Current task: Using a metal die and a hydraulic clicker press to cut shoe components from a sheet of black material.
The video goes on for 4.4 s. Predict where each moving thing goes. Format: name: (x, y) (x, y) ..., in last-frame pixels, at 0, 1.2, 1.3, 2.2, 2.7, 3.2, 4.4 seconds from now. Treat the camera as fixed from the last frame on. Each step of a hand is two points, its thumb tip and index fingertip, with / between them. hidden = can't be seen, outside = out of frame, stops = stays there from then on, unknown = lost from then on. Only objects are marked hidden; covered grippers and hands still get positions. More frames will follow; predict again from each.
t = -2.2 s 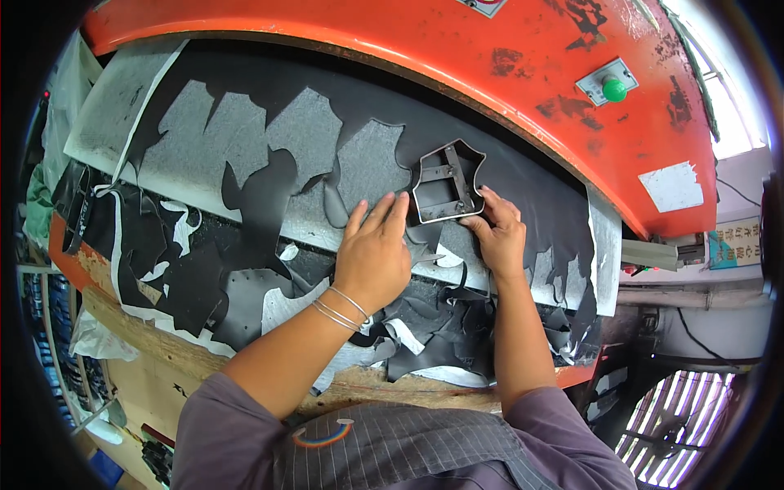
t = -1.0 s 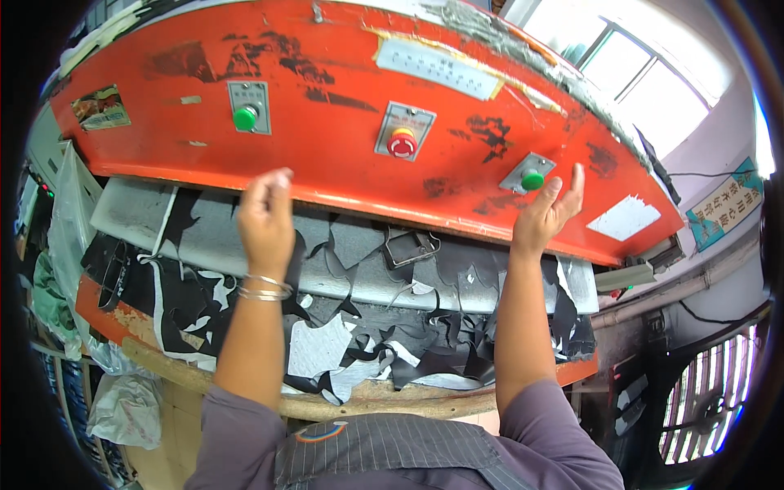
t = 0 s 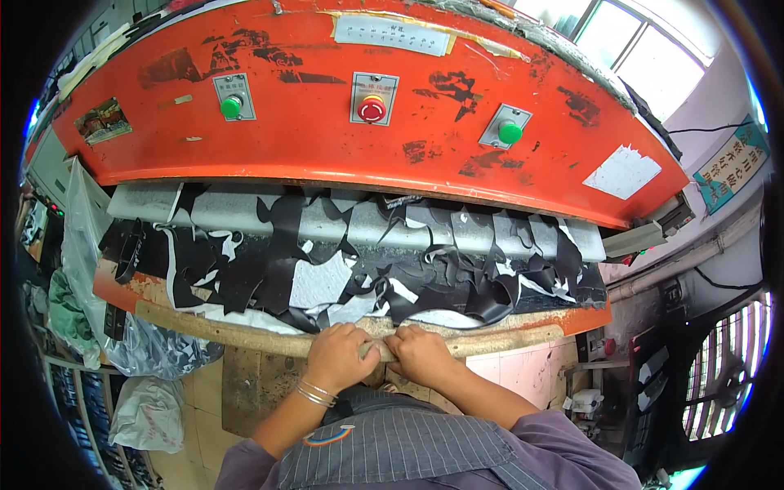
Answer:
metal cutting die: (402, 201) (392, 250) (389, 255) (452, 222) (440, 194) (442, 192) hidden
left hand: (375, 348)/(367, 344) (373, 244)/(373, 234) (371, 246)/(373, 236) (317, 256)/(307, 241) (403, 206)/(400, 184) (408, 210)/(406, 178) (247, 106)/(246, 121)
right hand: (393, 366)/(392, 345) (393, 281)/(385, 253) (391, 288)/(384, 258) (444, 206)/(440, 203) (454, 198)/(463, 192) (454, 226)/(457, 205) (496, 140)/(510, 140)

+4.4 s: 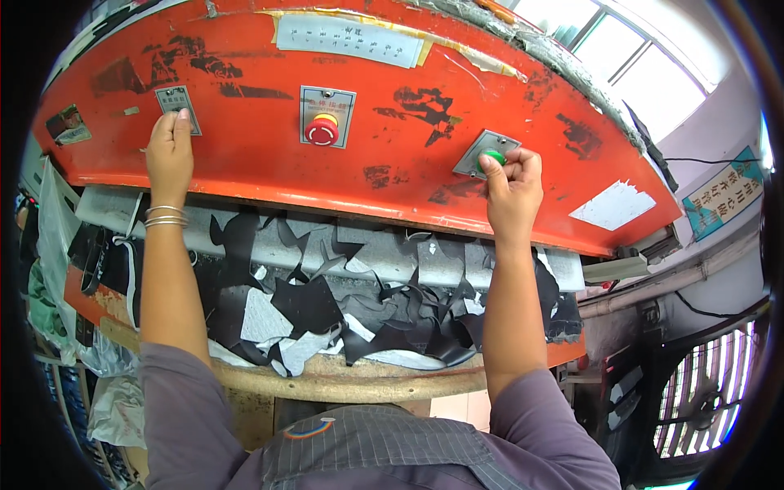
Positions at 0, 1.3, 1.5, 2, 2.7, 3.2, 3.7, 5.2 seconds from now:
metal cutting die: hidden (405, 193) (393, 239) (457, 206) (448, 209) (451, 217) (458, 216) (460, 218)
left hand: (178, 116)/(181, 131) (381, 270)/(379, 254) (386, 250)/(376, 227) (413, 277)/(404, 239) (419, 239)/(417, 196) (428, 245)/(424, 206) (431, 245)/(427, 212) (425, 243)/(423, 207)
right hand: (484, 162)/(502, 163) (396, 223)/(407, 200) (409, 271)/(403, 248) (450, 229)/(457, 215) (450, 254)/(483, 207) (469, 253)/(475, 208) (481, 228)/(474, 201) (458, 264)/(478, 220)

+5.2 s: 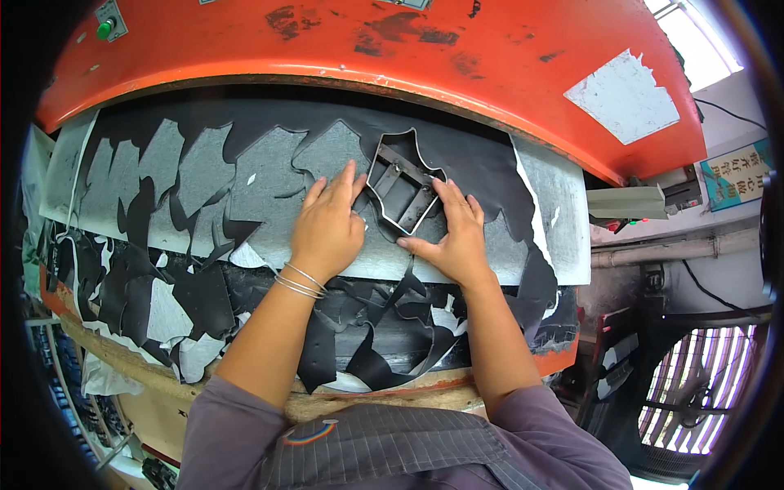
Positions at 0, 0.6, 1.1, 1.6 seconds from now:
metal cutting die: (403, 183) (403, 194) (340, 164) hidden
right hand: (401, 247)/(437, 183) (404, 257)/(440, 193) (381, 5)/outside (390, 429)/(394, 394)

